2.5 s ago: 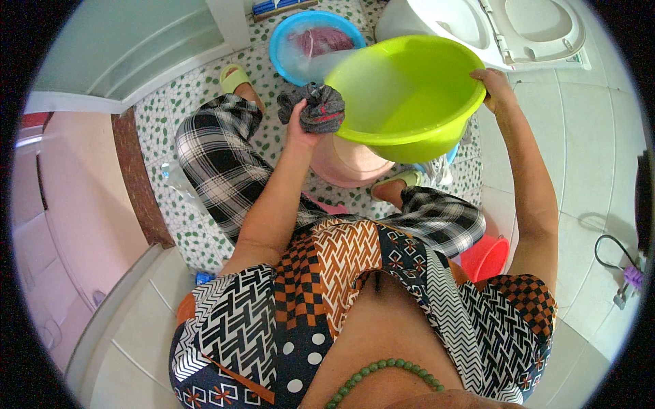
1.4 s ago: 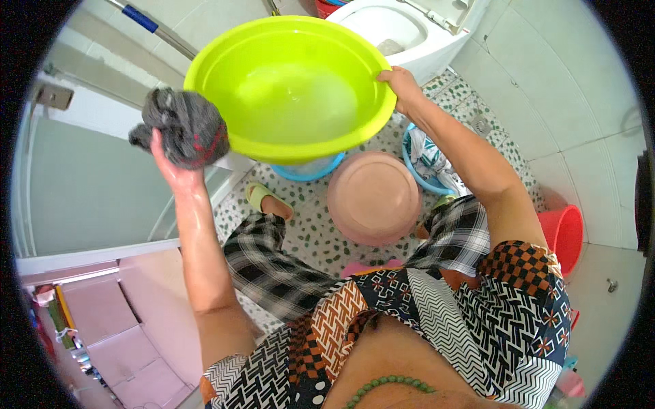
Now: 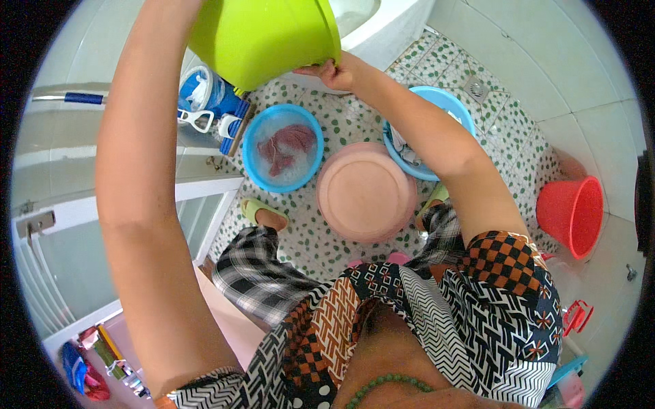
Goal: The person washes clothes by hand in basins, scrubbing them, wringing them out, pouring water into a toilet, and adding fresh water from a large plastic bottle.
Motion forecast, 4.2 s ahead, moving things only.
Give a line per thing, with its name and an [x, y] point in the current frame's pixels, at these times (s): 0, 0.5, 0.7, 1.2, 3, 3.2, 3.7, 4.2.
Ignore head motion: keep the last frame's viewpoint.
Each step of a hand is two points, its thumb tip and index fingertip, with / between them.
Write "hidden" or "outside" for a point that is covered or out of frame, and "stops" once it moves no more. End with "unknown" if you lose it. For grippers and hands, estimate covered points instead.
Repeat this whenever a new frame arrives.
lime green basin: [264, 36] [295, 133] [303, 159] [345, 166] [519, 146] [428, 121] stops
dark grey garment with red marks: hidden [226, 181] [263, 198] [313, 197] [422, 147] stops
mauve garment with daisy: [286, 147] [286, 147] [286, 147] [286, 147] [286, 147] [286, 147] [277, 144] [300, 134]
right hand: [315, 50]/[299, 55] [375, 112]/[372, 112] [390, 131]/[388, 131] [417, 144]/[422, 135] [525, 129]/[520, 131] [431, 98]/[427, 94] [296, 157]/[284, 145] [321, 146]/[318, 137]

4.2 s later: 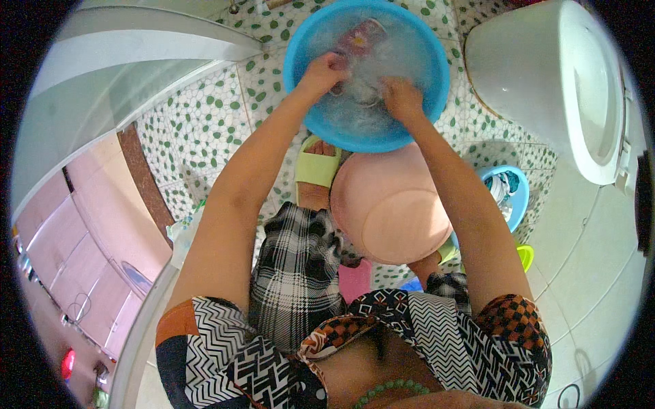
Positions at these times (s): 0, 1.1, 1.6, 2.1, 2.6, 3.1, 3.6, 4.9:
mauve garment with daisy: [356, 51] [370, 79] [345, 81] [337, 72] [336, 67] [347, 79] [351, 85] [344, 99]
left hand: [348, 69]/[344, 60] [323, 60]/[337, 60] [312, 76]/[304, 70] [225, 51]/[261, 28] [316, 43]/[313, 28] [312, 82]/[330, 85] [359, 88]/[363, 78] [331, 79]/[346, 81]
right hand: [382, 92]/[384, 80] [421, 60]/[423, 58] [387, 83]/[389, 78] [441, 77]/[440, 75] [352, 91]/[351, 72] [348, 105]/[341, 82] [345, 103]/[353, 91] [287, 154]/[292, 143]

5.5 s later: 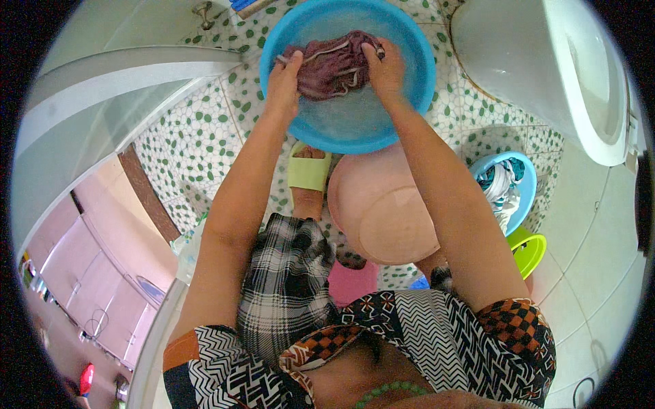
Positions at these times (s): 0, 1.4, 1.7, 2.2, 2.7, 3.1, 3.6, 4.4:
mauve garment with daisy: [333, 67] [326, 84] [341, 87] [359, 129] [331, 100] [317, 119] [327, 100] [369, 147]
left hand: [298, 55]/[300, 54] [335, 89]/[327, 66] [308, 66]/[310, 54] [350, 147]/[366, 129] [271, 78]/[299, 56] [291, 58]/[300, 56] [343, 79]/[330, 74] [379, 148]/[373, 139]
right hand: [365, 48]/[373, 41] [304, 103]/[302, 74] [388, 127]/[395, 101] [367, 107]/[350, 107] [373, 97]/[318, 83] [328, 133]/[302, 119] [316, 130]/[331, 110] [387, 105]/[374, 101]

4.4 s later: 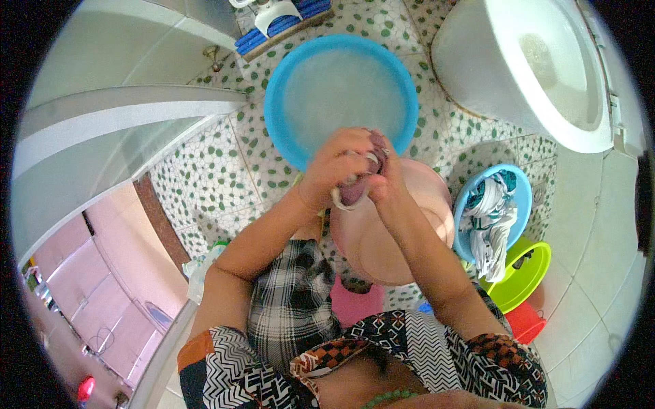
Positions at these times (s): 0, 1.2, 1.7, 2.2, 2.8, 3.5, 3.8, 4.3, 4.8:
bright blue basin: [341, 104] [341, 104] [341, 104] [341, 104] [341, 104] [341, 104] [341, 104] [335, 111] [316, 103]
mauve garment with daisy: [363, 174] [330, 151] [333, 150] [248, 195] [268, 208] [275, 183] [280, 183] [289, 186] [199, 214]
left hand: [370, 175]/[364, 166] [366, 123]/[349, 131] [363, 123]/[349, 135] [225, 148]/[224, 163] [237, 161]/[241, 178] [250, 145]/[265, 143] [256, 141]/[272, 144] [265, 148]/[275, 148] [146, 152]/[182, 135]
right hand: [379, 134]/[368, 132] [302, 213]/[301, 203] [308, 192]/[305, 186] [350, 156]/[341, 132] [322, 62]/[315, 40] [354, 166]/[362, 152] [358, 178]/[354, 164] [398, 101]/[408, 93] [417, 99]/[423, 88]

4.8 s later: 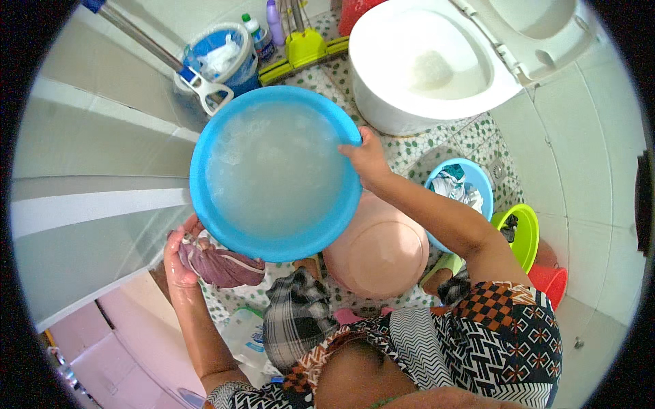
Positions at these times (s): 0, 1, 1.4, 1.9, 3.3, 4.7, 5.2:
lime green basin: [517, 237] [517, 237] [517, 237] [517, 237] [517, 237] [501, 195] [397, 184]
dark grey garment with red marks: [509, 228] [509, 228] [509, 228] [509, 228] [509, 228] [509, 228] [359, 164]
bright blue basin: [277, 173] [382, 62] [417, 19] [476, 54] [256, 174] stops
mauve garment with daisy: [222, 265] [249, 22] outside [199, 163] [284, 185] [252, 184] [252, 184]
left hand: [177, 226]/[198, 214] outside unknown
right hand: [342, 146]/[345, 137] [443, 81]/[444, 87] [434, 74]/[439, 74] [422, 66]/[419, 78] [436, 206]/[433, 202] [502, 238]/[503, 236] [470, 204]/[464, 197]

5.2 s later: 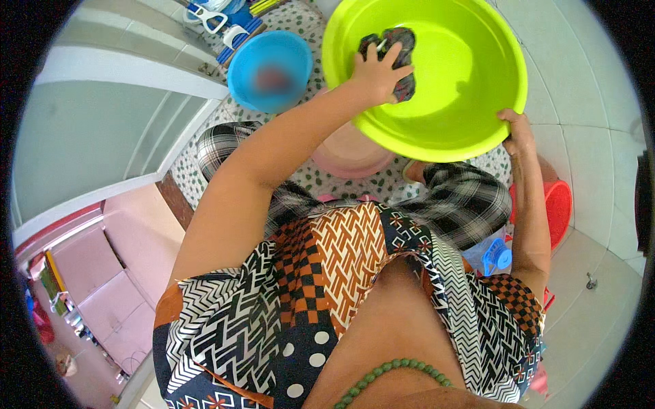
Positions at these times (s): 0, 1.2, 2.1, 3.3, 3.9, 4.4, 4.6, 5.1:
lime green basin: [425, 77] [431, 79] [516, 158] [528, 172] [528, 172] [527, 183] [528, 192] [494, 153]
dark grey garment with red marks: [391, 61] outside [278, 53] stops
light blue basin: [441, 90] [441, 90] [441, 90] [441, 90] [441, 90] [435, 93] [436, 97] [415, 64]
white garment: [462, 116] [462, 116] [462, 116] [488, 115] [553, 173] [540, 169] stops
left hand: [392, 95]/[411, 68] [276, 0]/outside [396, 83]/[395, 77] [384, 119]/[383, 116] [428, 135]/[427, 131] [433, 148]/[441, 140] [432, 144]/[442, 140] [397, 103]/[405, 99]
right hand: [499, 113]/[495, 106] [469, 109]/[469, 103] [496, 162]/[493, 160] [496, 124]/[499, 125] [549, 208]/[552, 207] [480, 174]/[497, 170] [476, 168]/[498, 162] [438, 148]/[452, 134]

